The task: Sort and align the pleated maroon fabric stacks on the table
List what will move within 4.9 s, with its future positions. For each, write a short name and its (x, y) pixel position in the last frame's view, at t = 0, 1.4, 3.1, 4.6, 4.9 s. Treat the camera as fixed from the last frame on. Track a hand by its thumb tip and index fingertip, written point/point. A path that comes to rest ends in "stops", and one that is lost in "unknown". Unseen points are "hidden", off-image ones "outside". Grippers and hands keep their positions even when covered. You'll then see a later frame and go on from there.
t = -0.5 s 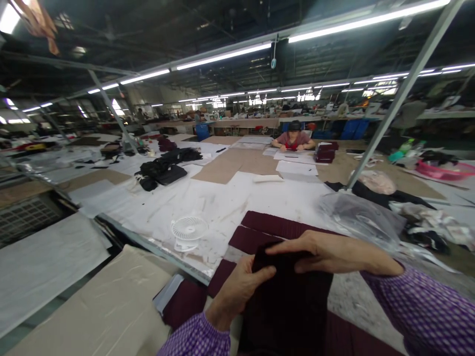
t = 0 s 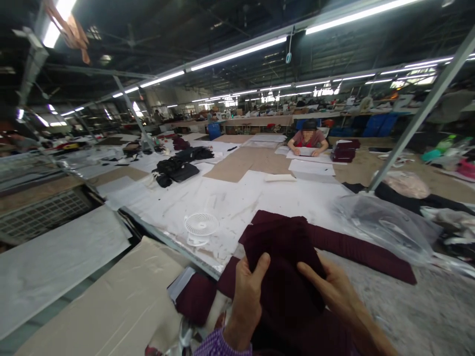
maroon fabric stack: (284, 277) (280, 279) (272, 278) (278, 293) (277, 292)
right hand: (295, 263)/(287, 256) (296, 257)/(295, 237) (288, 267)/(286, 266) (293, 269)/(294, 268) (291, 269)/(291, 272)

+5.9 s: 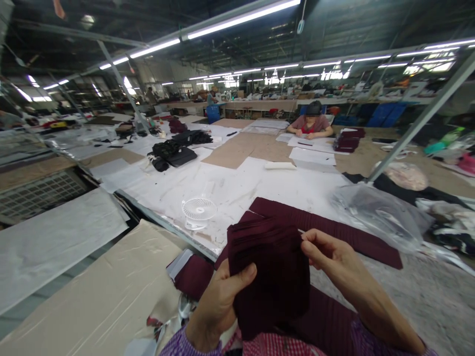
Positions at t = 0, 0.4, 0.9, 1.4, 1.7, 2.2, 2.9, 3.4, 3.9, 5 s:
maroon fabric stack: (269, 275) (270, 269) (269, 272) (269, 271) (270, 273) (269, 271) (269, 272) (261, 265) (265, 268) (266, 266)
left hand: (257, 265)/(260, 248) (258, 259)/(260, 243) (262, 264)/(267, 247) (263, 262)/(268, 249) (262, 260)/(266, 246) (264, 263)/(270, 252) (262, 260)/(265, 252) (252, 252)/(254, 244) (253, 250)/(258, 239) (250, 246)/(254, 234)
right hand: (297, 240)/(301, 252) (300, 240)/(295, 239) (287, 249)/(283, 245) (286, 250)/(286, 247) (285, 250)/(286, 246) (283, 251)/(286, 254) (286, 248)/(288, 255) (294, 256)/(290, 236) (287, 258)/(284, 254) (275, 260)/(271, 245)

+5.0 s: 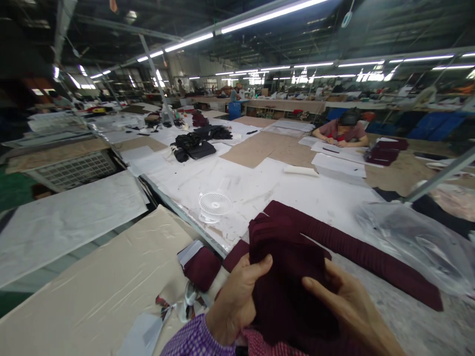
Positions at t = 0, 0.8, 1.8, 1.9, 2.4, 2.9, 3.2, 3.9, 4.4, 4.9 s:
maroon fabric stack: (291, 279) (283, 284) (291, 281) (296, 283) (293, 283) (293, 288) (288, 281) (286, 283) (290, 284) (291, 286)
left hand: (276, 255)/(280, 242) (278, 267)/(281, 247) (285, 270)/(283, 255) (287, 272)/(286, 257) (289, 278)/(288, 255) (287, 280)/(288, 254) (280, 272)/(280, 248) (285, 278)/(292, 257) (289, 281)/(292, 257) (289, 276)/(289, 256)
right hand: (302, 275)/(295, 257) (319, 272)/(319, 248) (329, 270)/(326, 271) (338, 269)/(325, 268) (310, 281)/(305, 261) (313, 265)/(311, 240) (313, 271)/(315, 265) (301, 261)/(301, 251) (302, 262)/(313, 258) (311, 269)/(313, 254)

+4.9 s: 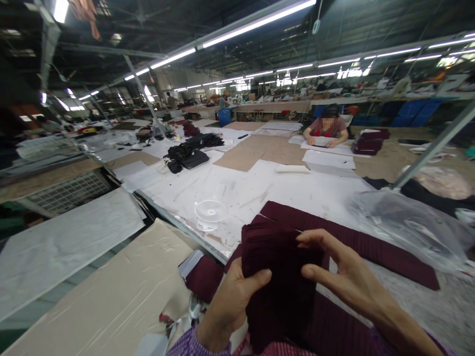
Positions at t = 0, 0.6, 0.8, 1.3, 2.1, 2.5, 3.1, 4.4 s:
maroon fabric stack: (279, 282) (275, 274) (275, 276) (257, 259) (253, 255) stops
small maroon fabric stack: hidden hidden hidden (296, 303) (322, 255) stops
left hand: (276, 272)/(276, 253) (270, 259)/(262, 238) (267, 255)/(261, 236) (253, 245)/(254, 241) (255, 258)/(250, 256) stops
right hand: (296, 263)/(298, 249) (292, 271)/(292, 273) (295, 262)/(293, 263) (316, 281)/(311, 282) (315, 241)/(317, 244) (314, 243)/(317, 244) (314, 243)/(315, 241) (309, 239)/(304, 233)

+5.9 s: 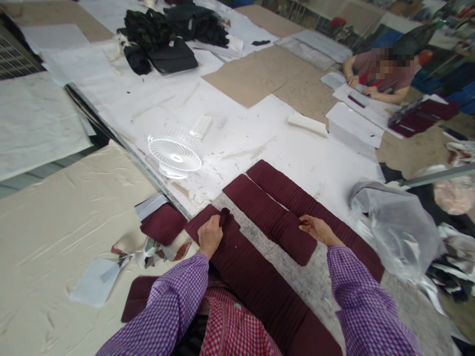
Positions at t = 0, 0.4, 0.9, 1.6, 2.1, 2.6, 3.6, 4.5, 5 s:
maroon fabric stack: (223, 220) (223, 219) (223, 220) (223, 220) (223, 219) (224, 220) (222, 218) (229, 312) outside
small maroon fabric stack: (296, 238) (298, 239) (299, 239) (298, 240) (298, 240) (297, 240) (301, 243) (330, 310) (330, 310)
left hand: (221, 224)/(218, 218) (222, 224)/(218, 219) (221, 224)/(218, 219) (222, 223)/(218, 219) (221, 223)/(218, 219) (221, 223)/(218, 219) (223, 223)/(219, 218) (217, 290)/(223, 252) outside/(208, 300)
right hand: (299, 225)/(299, 223) (299, 224)/(300, 222) (299, 225)/(299, 222) (298, 225)/(298, 223) (297, 224)/(297, 218) (286, 220)/(291, 210) (291, 232)/(302, 223) outside/(299, 245) unknown

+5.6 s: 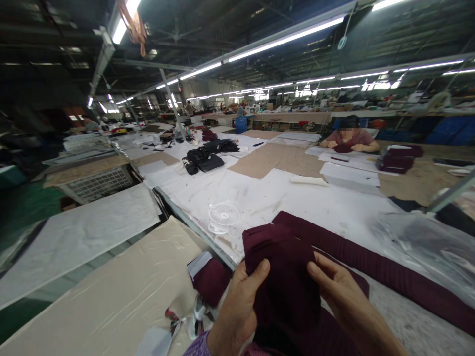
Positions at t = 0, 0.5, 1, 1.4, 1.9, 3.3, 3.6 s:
left hand: (270, 260)/(269, 247) (250, 248)/(280, 250) (243, 246)/(267, 242) (244, 249)/(271, 242) (266, 265)/(266, 246) (261, 256)/(268, 245) (267, 258)/(269, 244)
right hand: (304, 260)/(293, 252) (303, 268)/(293, 251) (309, 261)/(298, 244) (294, 267)/(284, 250) (295, 264)/(289, 251) (296, 245)/(293, 233) (296, 249)/(293, 237)

